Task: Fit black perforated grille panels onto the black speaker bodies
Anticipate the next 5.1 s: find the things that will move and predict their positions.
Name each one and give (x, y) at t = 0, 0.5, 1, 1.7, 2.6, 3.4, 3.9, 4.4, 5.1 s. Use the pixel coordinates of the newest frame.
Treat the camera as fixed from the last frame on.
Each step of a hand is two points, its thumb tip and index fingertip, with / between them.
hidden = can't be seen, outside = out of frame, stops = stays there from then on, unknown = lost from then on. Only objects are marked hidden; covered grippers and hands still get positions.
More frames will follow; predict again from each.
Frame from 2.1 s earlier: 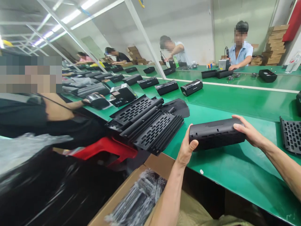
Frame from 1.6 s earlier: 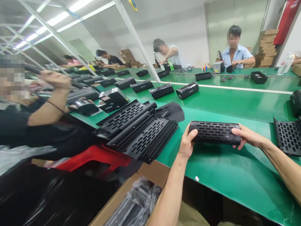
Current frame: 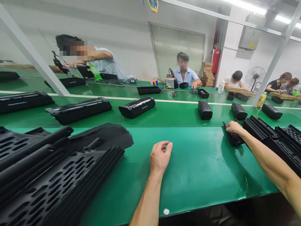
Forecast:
black perforated grille panel: (234, 135) (199, 143) (182, 162) (182, 162) (182, 162) (180, 151) (182, 152) (181, 152) (179, 152)
black fabric mesh sheet: (106, 136) (106, 136) (107, 143) (163, 140) (181, 157) (182, 148) stops
left hand: (171, 142)/(170, 143) (159, 143)/(160, 142) (157, 152)/(164, 154) (156, 151)/(145, 144) (163, 156)/(161, 153) (162, 155)/(158, 150) stops
right hand: (228, 132)/(229, 133) (204, 147)/(203, 149) (137, 146)/(136, 147) (167, 133)/(173, 138) (192, 146)/(194, 144) (192, 142)/(190, 141) (191, 140)/(191, 141) (194, 141)/(195, 140) (194, 142)/(193, 139)

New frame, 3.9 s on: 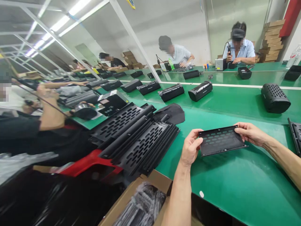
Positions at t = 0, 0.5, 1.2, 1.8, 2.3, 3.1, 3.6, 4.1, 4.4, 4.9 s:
black perforated grille panel: (222, 140) (221, 139) (219, 139) (222, 139) (221, 139) (221, 138) (221, 139) (223, 144) (215, 149) (191, 142)
black fabric mesh sheet: (222, 141) (221, 140) (222, 139) (223, 140) (223, 141) (223, 140) (223, 140) (223, 146) (211, 150) (179, 140)
black speaker body: (200, 91) (200, 91) (200, 91) (200, 91) (200, 91) (200, 91) (200, 91) (200, 91) (200, 91) (208, 89)
left hand: (203, 138)/(202, 132) (203, 139)/(203, 132) (203, 138)/(202, 131) (204, 139)/(203, 131) (204, 138)/(203, 131) (204, 137)/(202, 131) (204, 137)/(203, 130) (199, 129)/(211, 137) (207, 132)/(227, 150) (171, 138)/(201, 130)
right hand: (234, 131)/(233, 130) (238, 132)/(238, 130) (237, 133)/(236, 129) (237, 132)/(238, 129) (237, 133)/(238, 129) (236, 133)/(237, 129) (236, 134)/(238, 130) (237, 132)/(239, 131) (226, 121)/(225, 123) unknown

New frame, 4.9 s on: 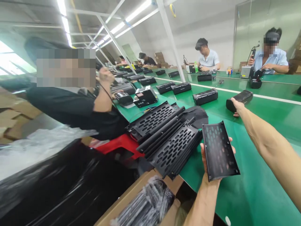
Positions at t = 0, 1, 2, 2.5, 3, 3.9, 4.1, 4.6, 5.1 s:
black perforated grille panel: (219, 151) (225, 144) (230, 148) (232, 145) (237, 141) (253, 138) (274, 127) hidden hidden
black fabric mesh sheet: (219, 151) (225, 144) hidden hidden hidden hidden hidden hidden hidden
black speaker body: (266, 100) outside (238, 144) (237, 144) (241, 139) (264, 135) (299, 130) (268, 151) (276, 150)
left hand: (201, 142)/(229, 140) (209, 140)/(228, 133) (224, 147)/(235, 127) (225, 142)/(233, 128) (225, 137)/(223, 129) (230, 144)/(220, 119) (245, 144)/(239, 126) (248, 156)/(224, 119) (227, 152)/(209, 117)

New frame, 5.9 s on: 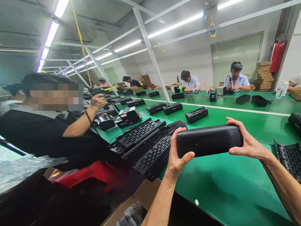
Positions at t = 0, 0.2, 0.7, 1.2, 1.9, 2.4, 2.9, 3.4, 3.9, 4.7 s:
black perforated grille panel: hidden hidden (213, 151) (219, 143) (217, 137) (221, 123) (246, 112) (253, 116) stops
black speaker body: (209, 141) (210, 142) (213, 143) (219, 143) (217, 140) (220, 125) (246, 115) (253, 119) stops
black perforated grille panel: (289, 160) (289, 160) (289, 160) (289, 160) (289, 160) (289, 160) (289, 160) (292, 159) (258, 153) (229, 172)
left hand: (193, 153)/(182, 130) (192, 155)/(180, 130) (197, 143)/(193, 133) (202, 140)/(198, 133) (200, 130)/(201, 130) (205, 133)/(197, 128) (212, 137)/(209, 133) (214, 136)/(213, 134) (210, 135)/(213, 137) (204, 144)/(206, 144)
right hand: (229, 153)/(228, 123) (230, 152)/(230, 126) (226, 137)/(226, 129) (231, 138)/(229, 137) (230, 138)/(226, 141) (234, 129)/(229, 136) (251, 115)/(255, 121) (294, 147)/(300, 144) (257, 143)/(255, 144) (187, 135)/(189, 135)

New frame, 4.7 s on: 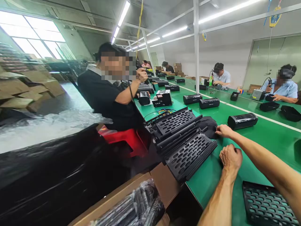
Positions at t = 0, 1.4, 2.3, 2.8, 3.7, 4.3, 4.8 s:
black perforated grille panel: (268, 204) (258, 192) (254, 192) (249, 198) (249, 199) (254, 193) (253, 193)
black fabric mesh sheet: (208, 126) (281, 202) (287, 209) (282, 218) (282, 215) (289, 204) (285, 201)
left hand: (235, 151)/(237, 151) (246, 185)/(239, 189) (249, 188)/(240, 174) (245, 199)/(233, 178) (238, 200)/(231, 175) (248, 196)/(238, 171) (246, 197)/(236, 171)
right hand: (214, 132)/(217, 133) (277, 186)/(280, 181) (279, 195)/(273, 186) (272, 202)/(267, 191) (272, 202)/(265, 192) (278, 193)/(272, 190) (277, 194)/(274, 191)

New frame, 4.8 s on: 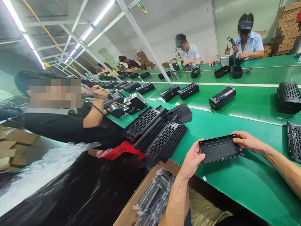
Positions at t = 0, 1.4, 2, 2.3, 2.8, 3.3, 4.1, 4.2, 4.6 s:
left hand: (206, 154)/(204, 140) (202, 152)/(202, 140) (202, 156)/(201, 140) (201, 153)/(201, 141) (201, 150)/(201, 142) (201, 150)/(201, 141) (201, 148)/(202, 140) stops

